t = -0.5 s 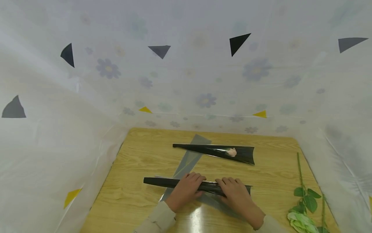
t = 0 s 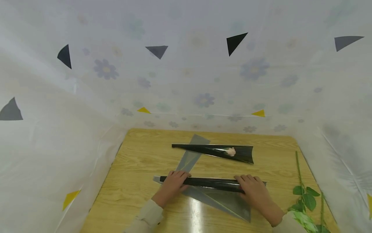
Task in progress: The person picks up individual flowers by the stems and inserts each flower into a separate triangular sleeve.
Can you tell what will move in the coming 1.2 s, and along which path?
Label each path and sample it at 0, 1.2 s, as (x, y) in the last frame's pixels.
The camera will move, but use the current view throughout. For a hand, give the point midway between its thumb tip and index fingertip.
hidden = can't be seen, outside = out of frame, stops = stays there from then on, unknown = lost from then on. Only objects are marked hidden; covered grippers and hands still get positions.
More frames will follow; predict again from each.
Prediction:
black sleeve with magenta flower: (214, 184) (215, 158)
left hand: (192, 182) (188, 157)
right hand: (238, 186) (233, 160)

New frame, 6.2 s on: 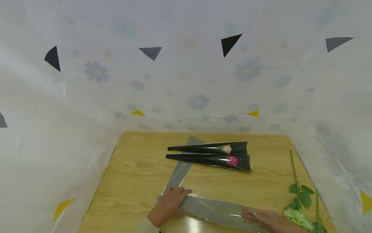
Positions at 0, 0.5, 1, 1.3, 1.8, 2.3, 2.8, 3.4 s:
translucent gray triangular sleeve: (217, 211) (214, 213) (215, 209) (216, 208) (219, 211) (207, 204) (204, 200) (192, 194)
left hand: (191, 201) (205, 209) (203, 199) (192, 197) (176, 199) (200, 201) (204, 200) (192, 194)
right hand: (252, 212) (243, 212) (241, 210) (249, 210) (248, 208) (231, 204) (230, 204) (274, 193)

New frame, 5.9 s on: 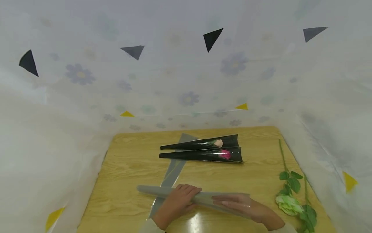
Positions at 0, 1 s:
translucent gray triangular sleeve: (199, 198) (183, 192)
left hand: (200, 197) (182, 194)
right hand: (224, 200) (294, 189)

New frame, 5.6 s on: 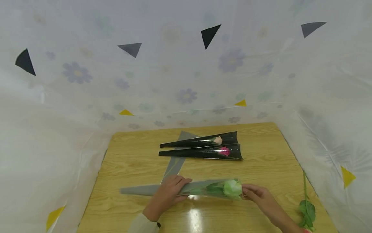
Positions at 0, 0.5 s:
pale green rose with leafy stem: (203, 189) (196, 192)
right hand: (244, 188) (237, 195)

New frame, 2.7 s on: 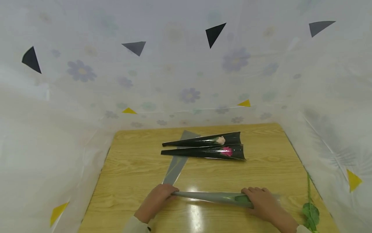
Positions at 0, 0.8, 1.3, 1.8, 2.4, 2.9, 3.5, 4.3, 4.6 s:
translucent gray triangular sleeve: (221, 197) (218, 197) (204, 193) (216, 192) (219, 191) (224, 193) (214, 198) (209, 194) (206, 199)
pale green rose with leafy stem: (230, 198) (225, 198) (210, 195) (224, 194) (228, 194) (232, 195) (222, 199) (216, 195) (212, 198)
left hand: (179, 195) (181, 190) (208, 189) (208, 188) (186, 186) (181, 187) (209, 195) (184, 191) (182, 196)
right hand: (246, 203) (245, 204) (222, 199) (224, 196) (241, 198) (244, 198) (214, 198) (242, 200) (243, 201)

